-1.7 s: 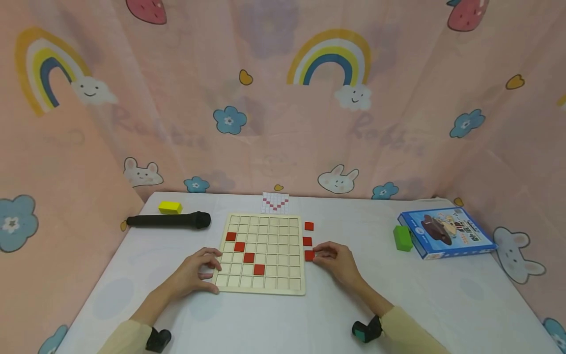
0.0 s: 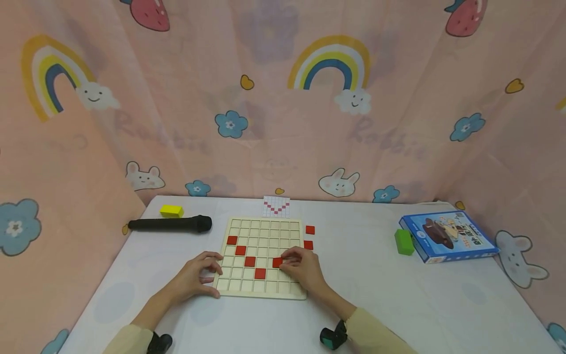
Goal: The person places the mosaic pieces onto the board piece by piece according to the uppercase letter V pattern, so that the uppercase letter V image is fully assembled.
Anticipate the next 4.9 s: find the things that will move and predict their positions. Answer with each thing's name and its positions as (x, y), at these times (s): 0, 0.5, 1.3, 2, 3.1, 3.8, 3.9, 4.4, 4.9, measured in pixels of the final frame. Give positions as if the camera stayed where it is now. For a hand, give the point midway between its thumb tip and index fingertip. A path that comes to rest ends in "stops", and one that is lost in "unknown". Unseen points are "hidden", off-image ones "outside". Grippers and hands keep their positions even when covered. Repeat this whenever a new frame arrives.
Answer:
red square mosaic tile: (309, 245) (309, 245) (309, 245) (310, 247) (295, 251) (285, 253) stops
right hand: (289, 260) (288, 258) (320, 244) (322, 244) (305, 247) (296, 250) (295, 250) (317, 238) (320, 229)

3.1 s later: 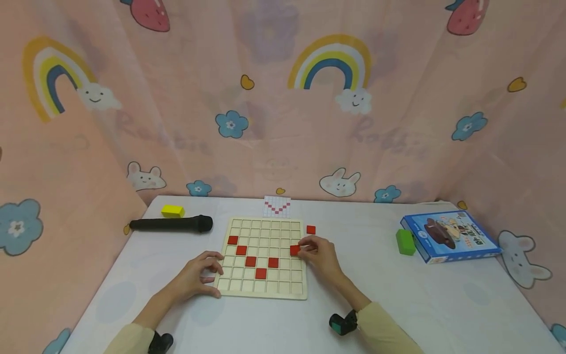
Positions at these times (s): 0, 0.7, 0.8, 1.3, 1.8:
right hand: (306, 247) (297, 250) (296, 250) (318, 238) (321, 229)

